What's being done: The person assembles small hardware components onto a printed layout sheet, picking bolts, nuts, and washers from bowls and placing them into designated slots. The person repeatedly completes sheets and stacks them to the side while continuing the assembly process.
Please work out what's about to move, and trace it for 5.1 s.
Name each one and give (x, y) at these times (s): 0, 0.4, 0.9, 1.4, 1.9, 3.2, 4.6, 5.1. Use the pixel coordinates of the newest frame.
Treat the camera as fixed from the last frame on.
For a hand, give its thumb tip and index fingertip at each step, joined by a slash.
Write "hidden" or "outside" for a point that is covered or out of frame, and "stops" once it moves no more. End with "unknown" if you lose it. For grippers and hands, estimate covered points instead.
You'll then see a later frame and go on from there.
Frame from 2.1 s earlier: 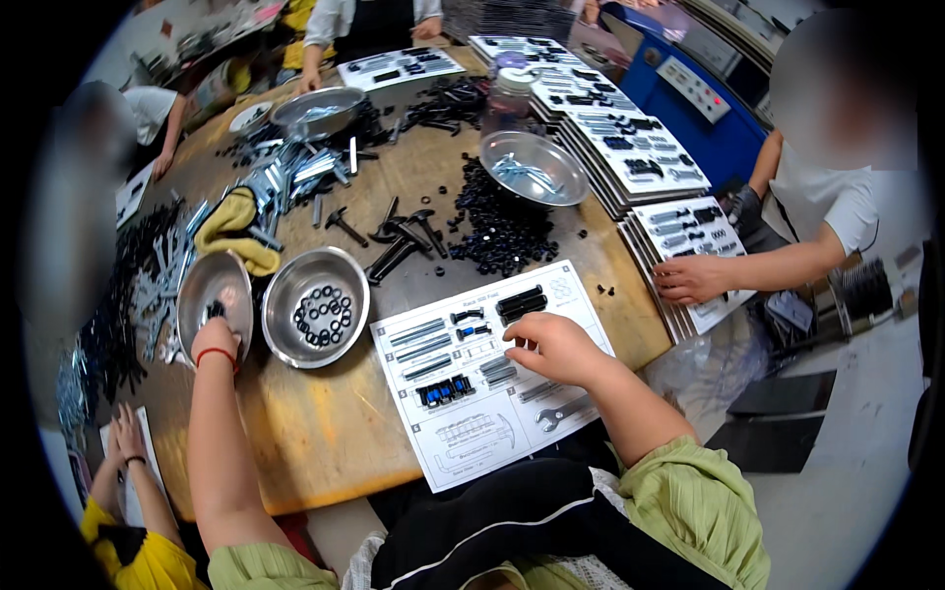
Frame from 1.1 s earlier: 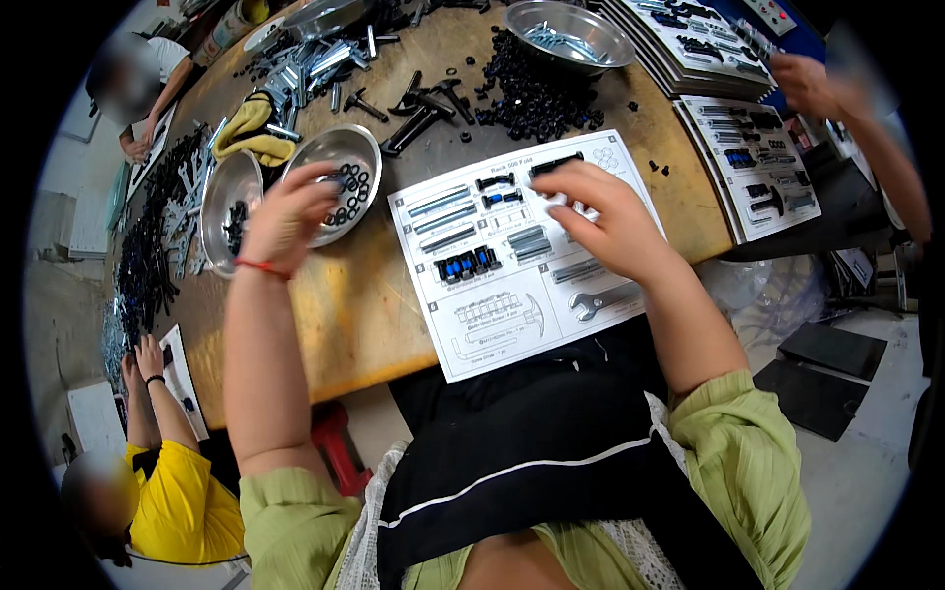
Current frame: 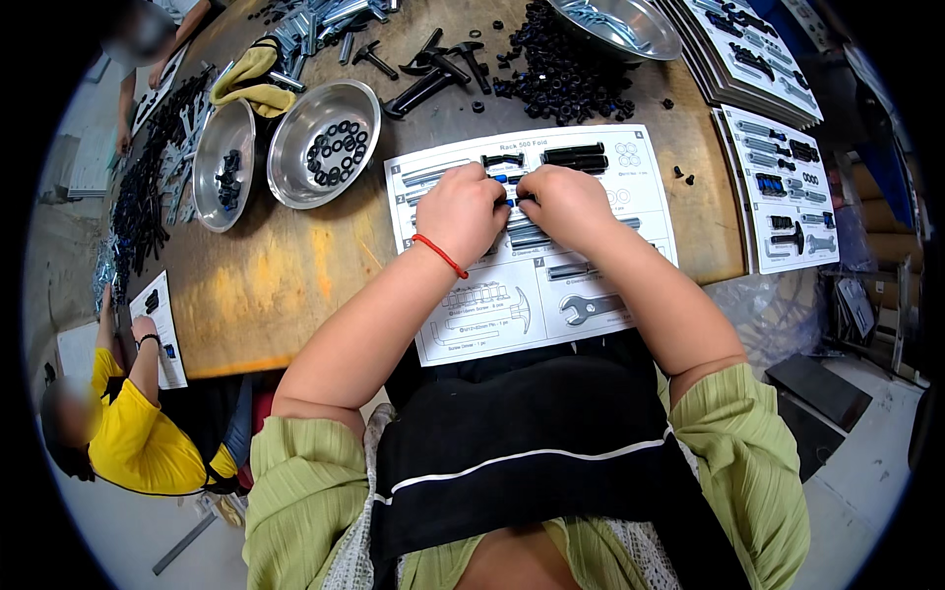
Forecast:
printed hardware layout sheet: (532, 243) (532, 243) (532, 240) (550, 260) stops
black bolt with blue band: (511, 202) (527, 215) stops
small black screws: hidden hidden hidden hidden hidden (541, 110) (553, 111) (527, 168)
left hand: (502, 211)/(498, 197) (443, 218)/(422, 187) (415, 239)/(399, 217) (440, 257)/(422, 224) (531, 121)/(525, 104) (546, 121)/(537, 108) (556, 112)/(543, 113) (541, 96)/(535, 95)
right hand: (527, 200)/(529, 198) (593, 190)/(593, 167) (656, 226)/(664, 196) (676, 248)/(681, 224) (587, 122)/(575, 114) (591, 120)/(584, 110) stops

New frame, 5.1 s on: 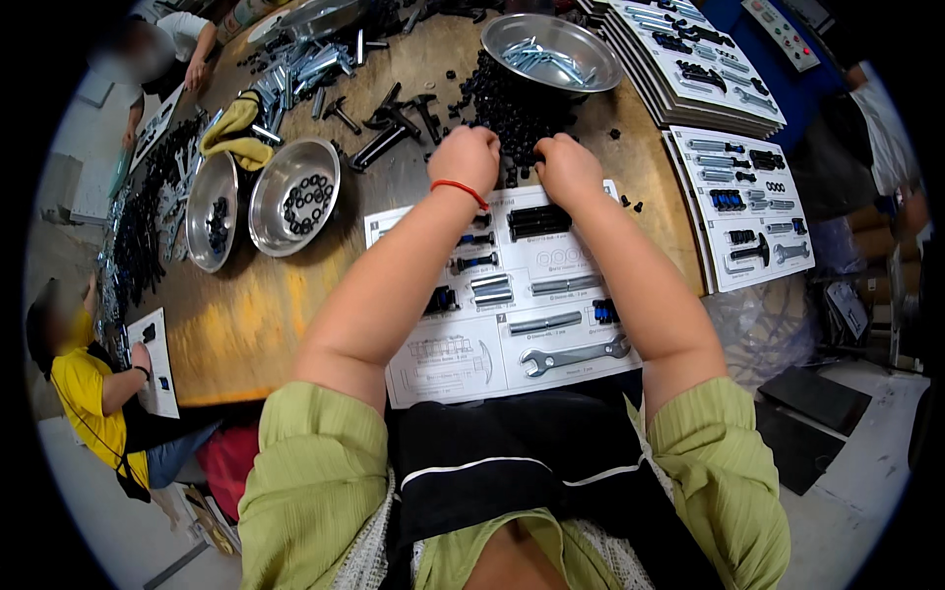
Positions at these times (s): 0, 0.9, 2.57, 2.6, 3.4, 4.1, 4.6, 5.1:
small black screws: (480, 214) (423, 347) stops
small black screws: (539, 155) (440, 342) stops
small black screws with blue thread: hidden hidden (560, 164) (561, 163) (577, 153) (531, 238) (487, 318) (472, 337)
left hand: (492, 144)/(488, 143) (419, 345)/(419, 337) (518, 179)/(510, 170) (515, 178)/(507, 169) (483, 164)/(475, 165) (495, 149)/(487, 149) (445, 320)/(444, 315) (446, 345)/(445, 334)
right hand: (544, 161)/(539, 156) (452, 345)/(445, 335) (562, 179)/(560, 164) (563, 178)/(561, 163) (580, 160)/(580, 153) (579, 149)/(578, 147) (494, 311)/(495, 306) (479, 341)/(473, 331)

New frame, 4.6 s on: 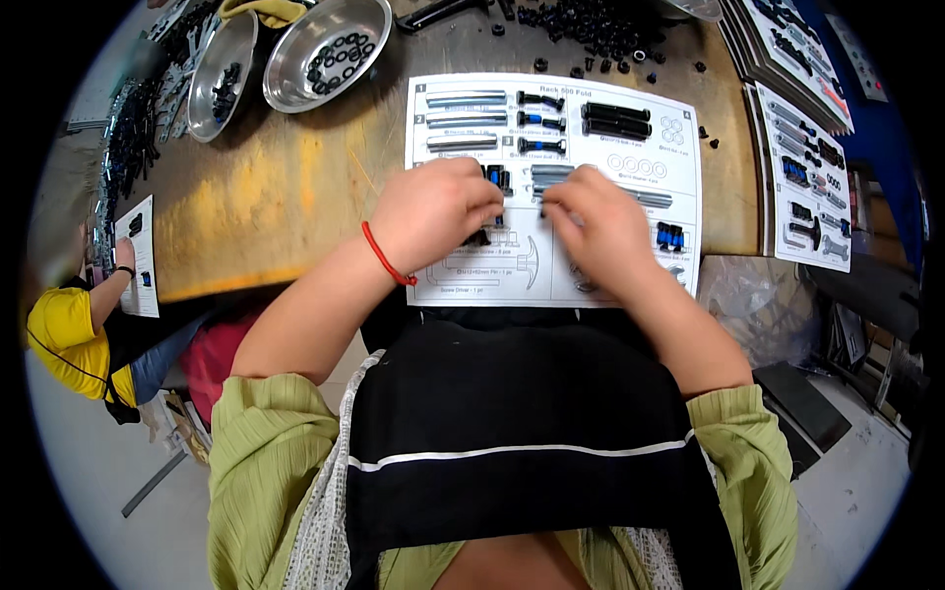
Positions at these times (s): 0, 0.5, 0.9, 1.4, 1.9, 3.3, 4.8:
small black screws with blue thread: (542, 211) (517, 231) (508, 237) stops
black T-handle pin: outside outside outside outside outside outside (484, 267)
left hand: (490, 205)/(489, 200) (486, 236)/(489, 221) (495, 254)/(494, 235) (390, 175)/(378, 162) (386, 152)/(381, 151) (386, 153)/(385, 153) (456, 276)/(449, 258)
right hand: (551, 205)/(553, 199) (525, 237)/(520, 224) (525, 251)/(530, 241) (565, 199)/(574, 185) (558, 69)/(561, 61) outside (524, 275)/(527, 262)

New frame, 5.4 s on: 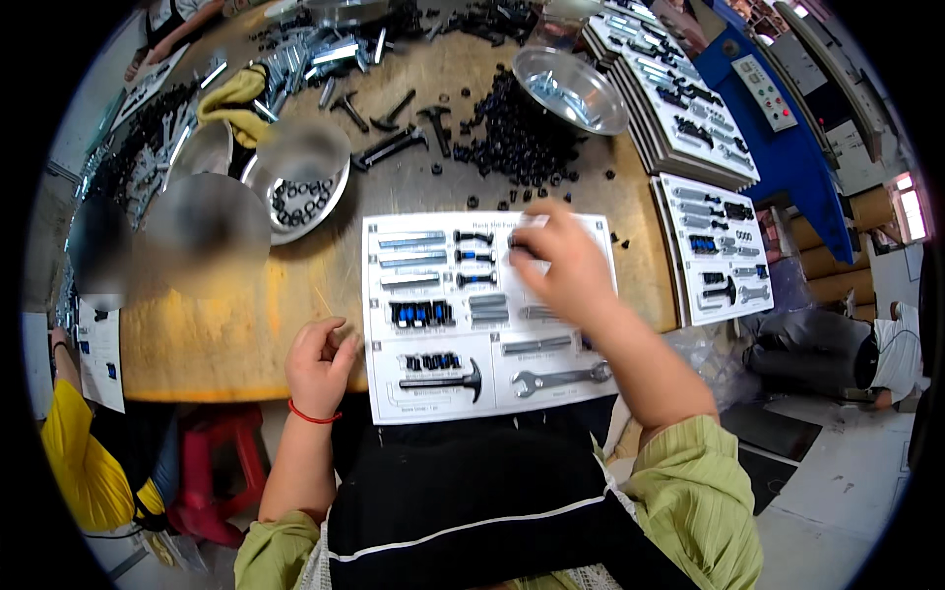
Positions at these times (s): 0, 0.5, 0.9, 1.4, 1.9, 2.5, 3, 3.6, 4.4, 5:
silver hex key: hidden hidden hidden (598, 83) (404, 385) (407, 401) (410, 408) stops
left hand: (358, 344)/(347, 328) (358, 312)/(355, 312) (361, 310)/(359, 310) (357, 316)/(354, 314) (347, 319)/(343, 315) (347, 317)/(343, 314) (385, 335)/(359, 293) (391, 301)/(375, 272) (533, 209)/(526, 206) (531, 212)/(526, 191)
right hand: (515, 258)/(520, 234) (553, 103)/(562, 102) (562, 98)/(570, 101) (599, 90)/(598, 91) (453, 366)/(449, 361) (445, 405)/(453, 403) (610, 308)/(623, 285) (594, 320)/(602, 294) (549, 205)/(549, 200) (556, 200)/(546, 189)

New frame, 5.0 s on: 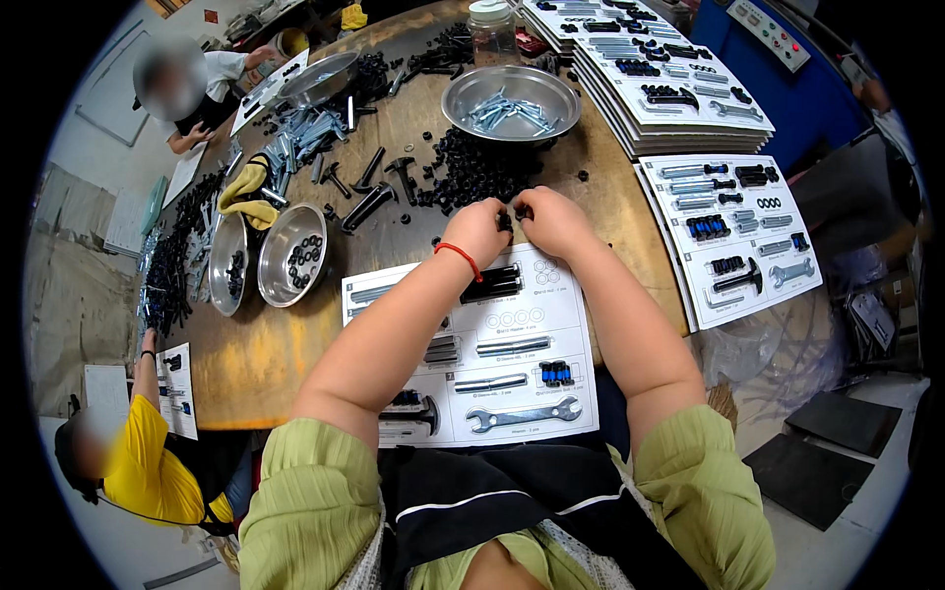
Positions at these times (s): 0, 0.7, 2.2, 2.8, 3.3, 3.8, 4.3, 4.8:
black nuts: (503, 221) (520, 256) (538, 273) stops
black nuts: (523, 212) (523, 214) (550, 271) stops
three black washers: hidden hidden hidden hidden (294, 245) (499, 261) (510, 308) (511, 316)
left hand: (506, 236)/(500, 216) (523, 266)/(513, 245) (340, 259)/(338, 251) (315, 256)/(312, 252) (294, 238)/(295, 236) (491, 263)/(494, 252) (492, 313)/(495, 281) (483, 339)/(485, 309)
right hand: (530, 218)/(521, 208) (527, 230)/(532, 210) (582, 262)/(582, 258) (576, 262)/(577, 258) (573, 264)/(573, 260) (502, 274)/(503, 271) (537, 311)/(536, 306) (547, 317)/(545, 302)

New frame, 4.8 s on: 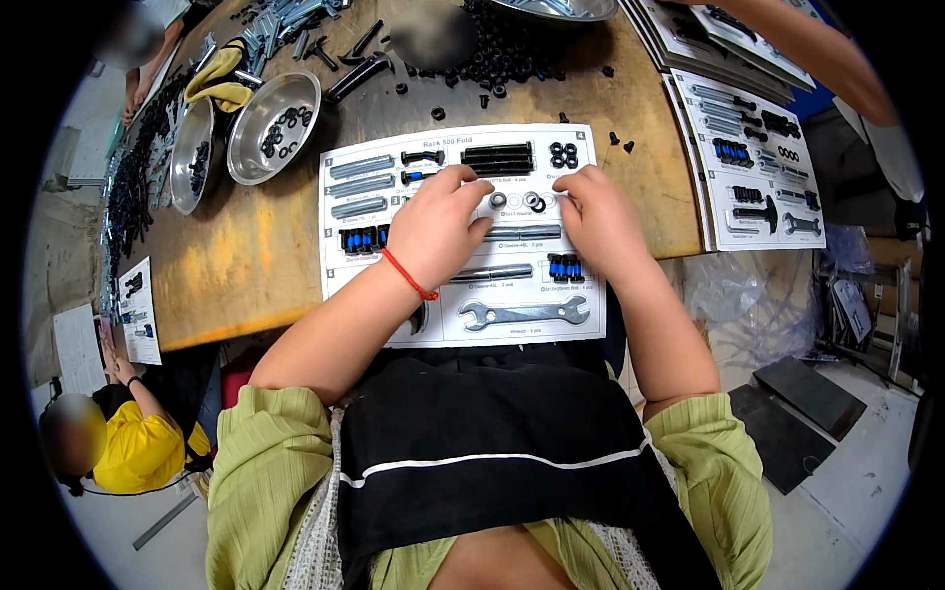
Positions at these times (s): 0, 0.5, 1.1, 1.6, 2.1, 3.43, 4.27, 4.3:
black washer: hidden hidden hidden hidden (320, 113) (550, 198) stops
left hand: (485, 223)/(489, 189) (502, 240)/(502, 201) (517, 244)/(516, 201) (431, 166)/(433, 126) (318, 129)/(311, 117) (325, 229)/(308, 207) (323, 219)/(336, 209) (324, 219)/(336, 209)
right hand: (558, 208)/(556, 192) (528, 235)/(529, 203) (536, 240)/(536, 212) (562, 231)/(563, 196) (597, 233)/(603, 200) (561, 209)/(564, 194) (599, 243)/(612, 207) (600, 242)/(614, 205)

